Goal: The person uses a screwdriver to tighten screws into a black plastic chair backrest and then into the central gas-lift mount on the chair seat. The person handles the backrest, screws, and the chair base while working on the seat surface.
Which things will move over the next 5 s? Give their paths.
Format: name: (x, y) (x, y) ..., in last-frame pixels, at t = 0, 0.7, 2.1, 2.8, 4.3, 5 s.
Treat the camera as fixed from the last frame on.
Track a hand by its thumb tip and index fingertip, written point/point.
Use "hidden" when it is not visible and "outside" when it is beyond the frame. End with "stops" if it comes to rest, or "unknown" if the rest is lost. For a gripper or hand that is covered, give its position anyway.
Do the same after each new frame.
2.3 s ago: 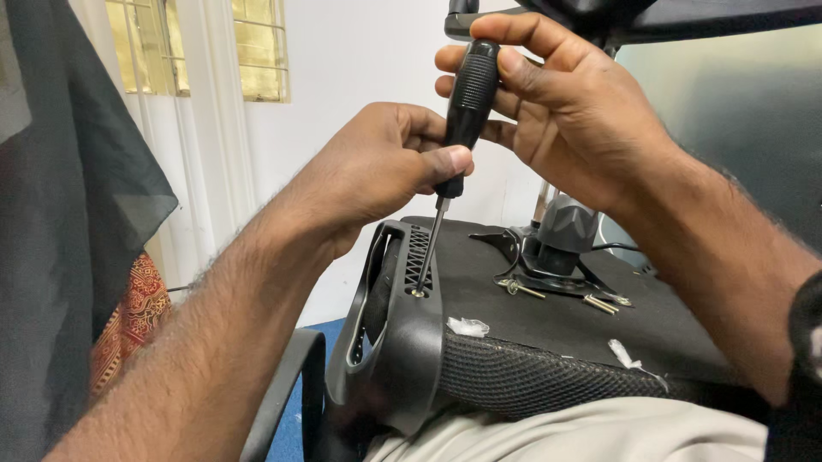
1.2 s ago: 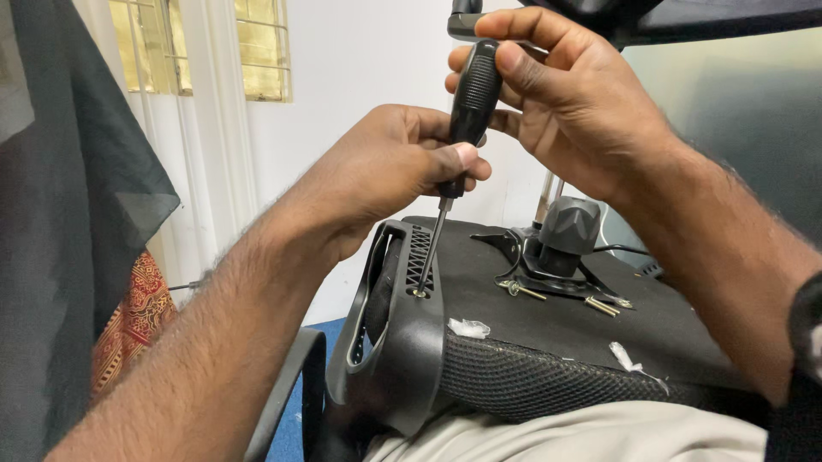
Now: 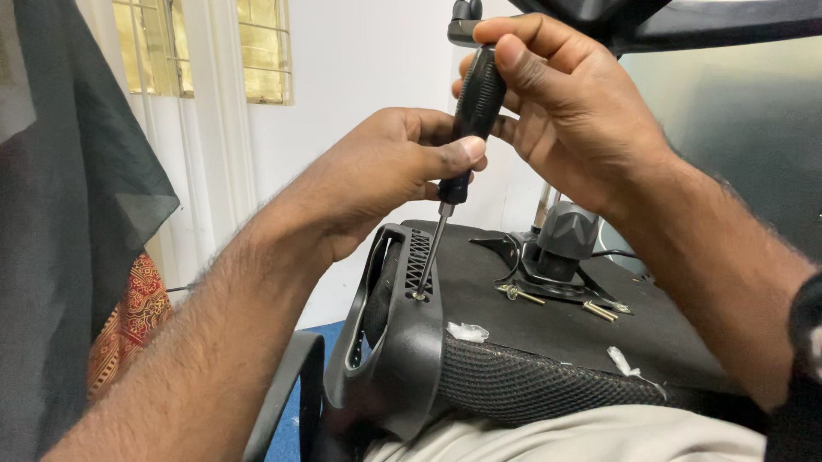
left hand: (483, 146)/(483, 155) (475, 144)/(486, 146) (458, 151)/(471, 157) (467, 158)/(479, 161) (478, 170)/(459, 167) (487, 167)/(461, 162)
right hand: (510, 46)/(485, 43) (506, 60)/(482, 42) (503, 51)/(480, 38) (498, 53)/(477, 39) (511, 30)/(481, 42) (526, 27)/(486, 44)

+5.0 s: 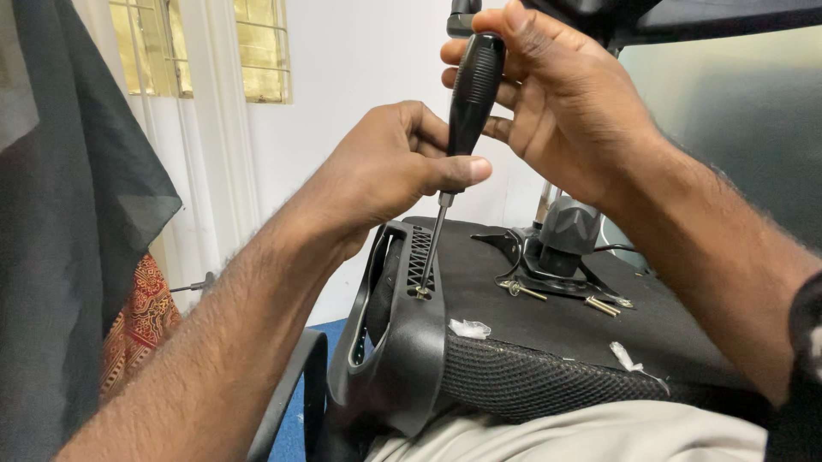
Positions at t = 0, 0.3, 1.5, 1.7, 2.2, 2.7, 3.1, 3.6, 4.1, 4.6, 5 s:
left hand: (485, 165)/(459, 160) (486, 146)/(475, 169) (487, 169)/(462, 168) (493, 176)/(455, 176) (482, 164)/(463, 162) (469, 142)/(477, 150) (491, 151)/(468, 158) (487, 162)/(458, 160) (473, 150)/(468, 153) (468, 143)/(479, 158) (482, 165)/(457, 161)
right hand: (522, 22)/(482, 40) (495, 39)/(480, 41) (506, 22)/(477, 38) (501, 37)/(486, 48) (507, 32)/(472, 40) (503, 40)/(476, 30) (498, 39)/(485, 37) (514, 21)/(480, 35) (509, 25)/(475, 24) (497, 35)/(481, 33) (496, 38)/(475, 37)

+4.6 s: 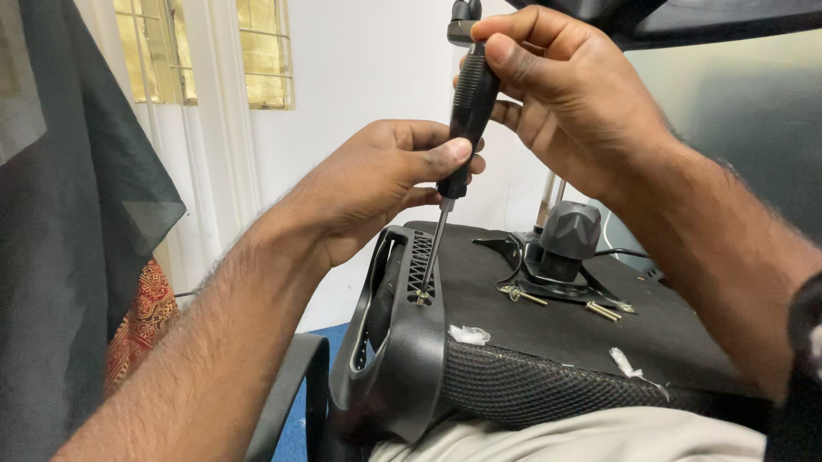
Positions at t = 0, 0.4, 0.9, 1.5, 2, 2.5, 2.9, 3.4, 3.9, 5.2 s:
black-handled screwdriver: (466, 135) (463, 142) (466, 140) (468, 146) (478, 147) (478, 150) (492, 153) (496, 155) (498, 156) (537, 143)
brass-colored screw: (421, 298) (421, 298) (421, 298) (421, 298) (421, 298) (421, 298) (421, 298) (421, 298) (421, 298) (444, 262)
left hand: (468, 145)/(479, 160) (482, 168)/(458, 164) (475, 166)/(462, 164) (488, 174)/(474, 179) (487, 159)/(497, 168) (498, 185)/(464, 180) (501, 187)/(483, 186) (509, 186)/(489, 188) (507, 186)/(489, 183) (469, 245)/(442, 254)
right hand: (496, 39)/(480, 37) (495, 42)/(475, 41) (523, 39)/(487, 34) (514, 56)/(487, 27) (517, 66)/(499, 39) (503, 75)/(508, 49) (549, 73)/(537, 47) (558, 79)/(540, 52) (554, 80)/(538, 55) (588, 77)/(600, 42)

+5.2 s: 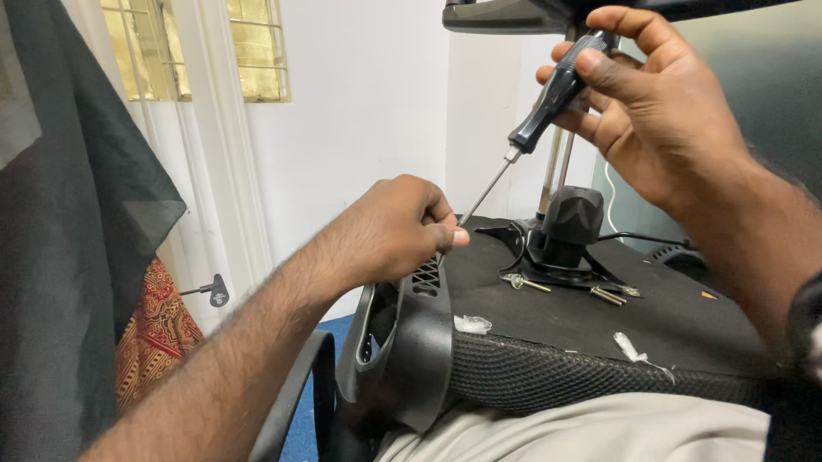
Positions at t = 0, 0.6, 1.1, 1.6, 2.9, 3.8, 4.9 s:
black-handled screwdriver: (533, 128) (577, 138) (471, 152) (445, 161) (444, 165) (443, 163) (445, 157)
brass-colored screw: (441, 254) (516, 294) stops
left hand: (467, 236)/(440, 246) (542, 281)/(515, 272) (452, 169)/(447, 177) (445, 180)/(441, 185) (448, 183)/(440, 185) (454, 177)/(433, 176) (450, 169)/(444, 169)
right hand: (583, 57)/(594, 19) (591, 58)/(596, 28) (480, 103)/(484, 79) (452, 123)/(463, 105) (447, 128)/(452, 121) (445, 126)/(451, 117) (445, 120)/(453, 110)

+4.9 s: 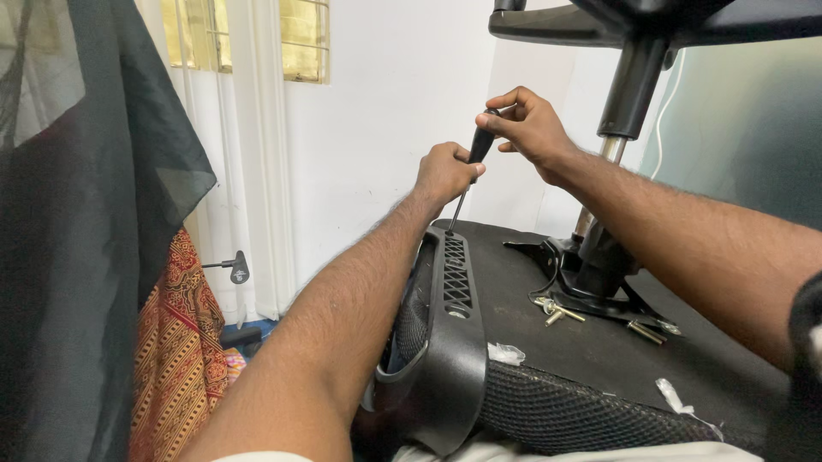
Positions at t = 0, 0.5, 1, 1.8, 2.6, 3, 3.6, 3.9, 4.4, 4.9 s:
left hand: (480, 170)/(473, 169) (484, 169)/(478, 172) (482, 171)/(474, 174) (486, 169)/(476, 173) (483, 176)/(476, 174) (489, 180)/(471, 175) stops

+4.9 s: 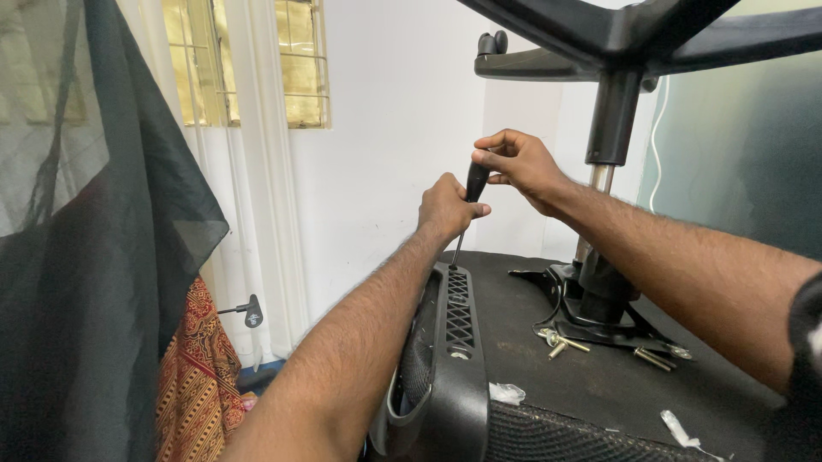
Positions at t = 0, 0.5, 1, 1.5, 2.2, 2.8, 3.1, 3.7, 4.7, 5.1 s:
black-handled screwdriver: (473, 195) (474, 195) (474, 193) (470, 191) (479, 196) (475, 186) (475, 189) (480, 184) (478, 182) (477, 178)
left hand: (488, 209)/(464, 202) (479, 209)/(471, 206) (481, 204)/(470, 206) (483, 206)/(461, 200) (488, 205)/(472, 206) (488, 199)/(472, 195) (489, 200)/(466, 196) (488, 195)/(472, 190) (487, 195)/(467, 190) (477, 191)/(472, 187)
right hand: (481, 155)/(480, 150) (490, 155)/(479, 147) (484, 154)/(482, 150) (488, 149)/(474, 141) (490, 149)/(497, 148) (493, 147)/(487, 137) (486, 144)/(488, 139) (491, 138)/(498, 125) (486, 133)/(489, 129) (497, 130)/(487, 124)

